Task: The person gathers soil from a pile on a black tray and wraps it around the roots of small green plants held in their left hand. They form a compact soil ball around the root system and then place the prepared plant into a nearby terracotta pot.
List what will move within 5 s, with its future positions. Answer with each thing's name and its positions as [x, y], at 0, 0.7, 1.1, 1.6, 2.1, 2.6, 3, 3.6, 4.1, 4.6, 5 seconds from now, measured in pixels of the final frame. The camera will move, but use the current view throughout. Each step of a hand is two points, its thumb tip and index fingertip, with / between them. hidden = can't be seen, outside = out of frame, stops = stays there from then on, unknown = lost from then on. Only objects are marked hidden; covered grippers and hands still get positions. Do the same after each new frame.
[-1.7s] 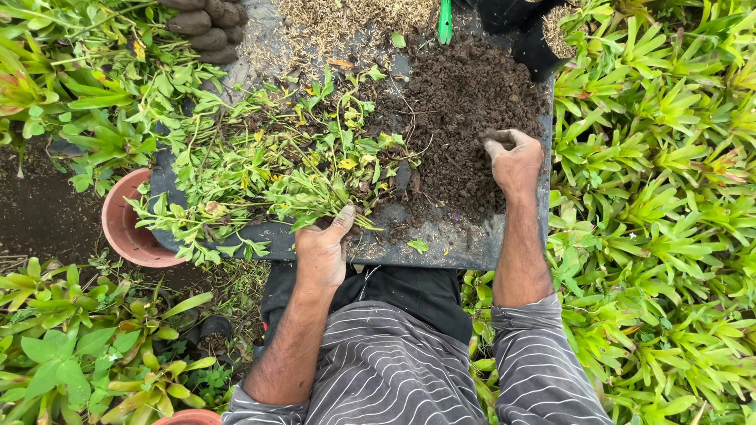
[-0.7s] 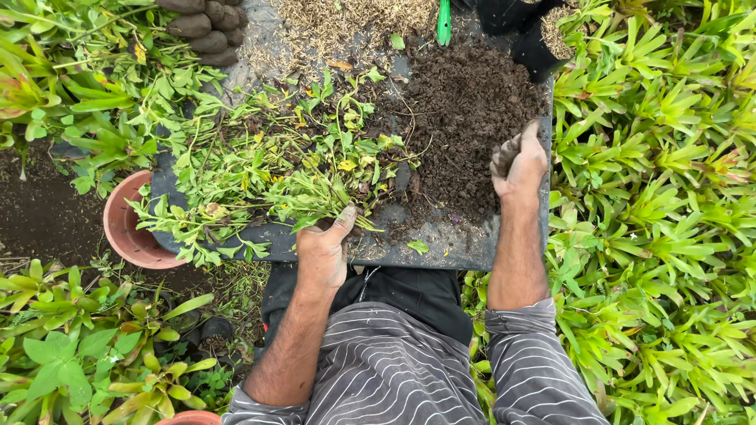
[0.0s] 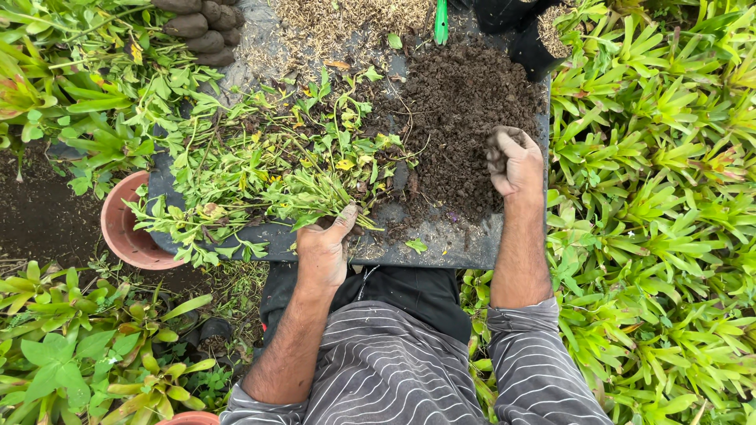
bunch of green plant cuttings: [312, 197] [312, 197] [312, 197] [313, 197] [340, 183] [361, 159] [382, 154] [389, 159] [401, 164] stops
ball of dark soil: [501, 152] [504, 157] [505, 152] [491, 147] [479, 156] [460, 165] [450, 184] [450, 190] [449, 189] [457, 194] [449, 195]
left hand: [355, 206]/[344, 196] [357, 208]/[344, 197] [356, 209]/[345, 197] [356, 209]/[342, 195] [375, 195]/[360, 177] [395, 191]/[388, 178] [417, 187]/[417, 172] [429, 196]/[433, 181] [428, 180]/[439, 172] [447, 178]/[443, 170] [447, 177]/[437, 169]
right hand: [497, 126]/[499, 130] [531, 121]/[509, 146] [527, 130]/[514, 132] [484, 145]/[489, 132] [476, 158]/[481, 136] [466, 183]/[470, 145] [463, 190]/[456, 165] [466, 189]/[456, 177] [459, 182]/[455, 174] [446, 201]/[458, 171] [456, 187]/[451, 176]

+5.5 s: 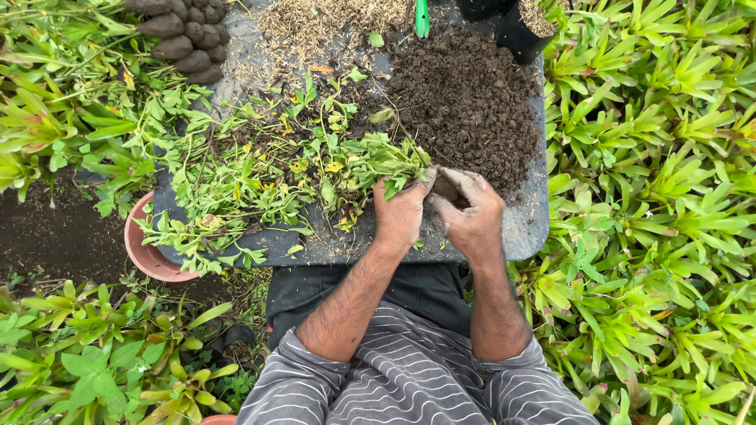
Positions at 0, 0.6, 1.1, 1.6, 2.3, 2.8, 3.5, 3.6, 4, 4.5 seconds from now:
bunch of green plant cuttings: [389, 162] [391, 160] [372, 145] [371, 132] [373, 146] [364, 142] [358, 146] [360, 142] [385, 139] [400, 143]
ball of dark soil: [443, 189] [443, 186] [420, 179] [413, 183] [415, 187] [403, 186] [399, 187] [399, 186] [412, 188] [420, 193]
left hand: [433, 172]/[422, 162] [434, 174]/[420, 160] [417, 153]/[416, 143] [392, 136]/[417, 157] [414, 162]/[415, 163] [397, 161]/[398, 157] [396, 161]/[406, 165] [397, 168]/[404, 168] [397, 163]/[411, 141] [422, 180]/[428, 169]
right hand: [435, 191]/[445, 164] [443, 187]/[444, 165] [470, 177]/[486, 150] [419, 199]/[427, 173] [425, 199]/[429, 189] [472, 165]/[472, 153] [483, 163]/[478, 146] [479, 160]/[481, 154] [415, 201]/[420, 170] [421, 189]/[424, 180]

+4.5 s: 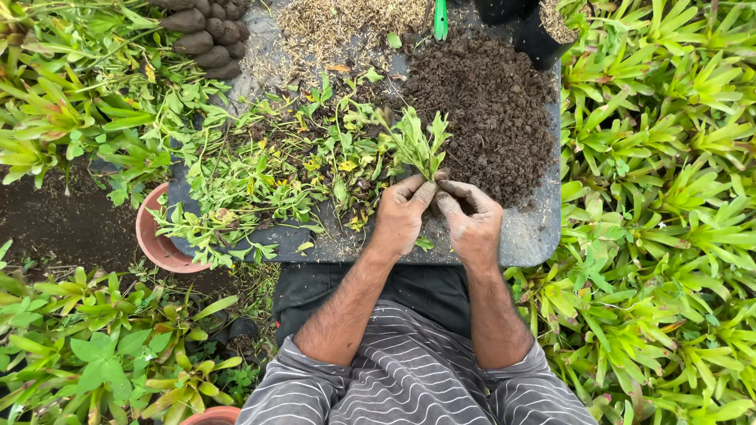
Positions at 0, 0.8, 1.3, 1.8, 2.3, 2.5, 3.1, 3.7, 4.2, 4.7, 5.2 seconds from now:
bunch of green plant cuttings: [417, 145] [382, 154] [402, 150] [405, 148] [394, 152] [397, 153] [386, 150] [388, 150] [379, 172] [386, 153] [388, 145]
ball of dark soil: [435, 196] [424, 193] [430, 201] [430, 203] [427, 203] [427, 205] [424, 195] [429, 199] [432, 207] [422, 198] [419, 198]
left hand: [437, 183]/[443, 173] [413, 170]/[414, 179] [427, 177]/[429, 184] [435, 182]/[431, 188] [425, 183]/[420, 183] [427, 185]/[420, 186] [418, 175]/[417, 181] [421, 183]/[415, 179] [428, 190]/[421, 168] [415, 181]/[408, 177] [413, 178]/[406, 179]
right hand: [436, 192]/[439, 183] [438, 195]/[439, 173] [446, 191]/[452, 190] [433, 195]/[435, 188] [466, 199]/[463, 193] [432, 207]/[434, 186] [430, 207]/[439, 177] [439, 202]/[435, 187] [443, 191]/[429, 197] [418, 200]/[425, 180] [417, 197]/[419, 181]

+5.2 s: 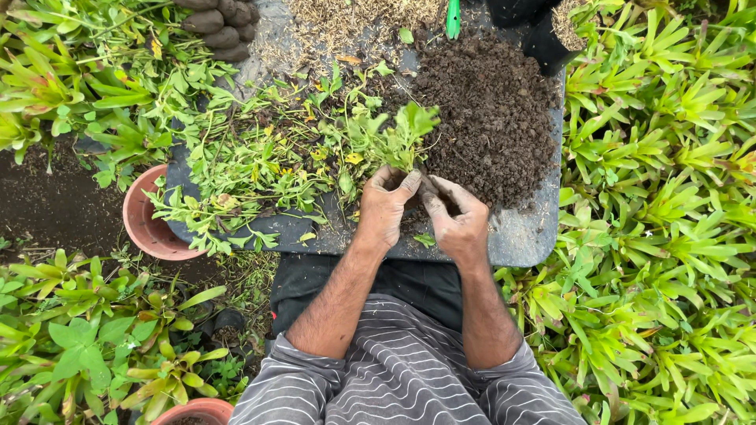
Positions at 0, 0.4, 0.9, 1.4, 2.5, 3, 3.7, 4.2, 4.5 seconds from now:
bunch of green plant cuttings: [399, 139] [393, 143] [403, 140] [411, 137] [409, 138] [419, 139] [393, 138] [382, 136] [394, 136]
right hand: [426, 192]/[428, 177] [423, 195]/[427, 178] [443, 185]/[440, 180] [430, 195]/[438, 187] [441, 180]/[443, 184] [435, 188]/[438, 187] [444, 184]/[440, 180] [422, 199]/[433, 171] [423, 203]/[431, 172]

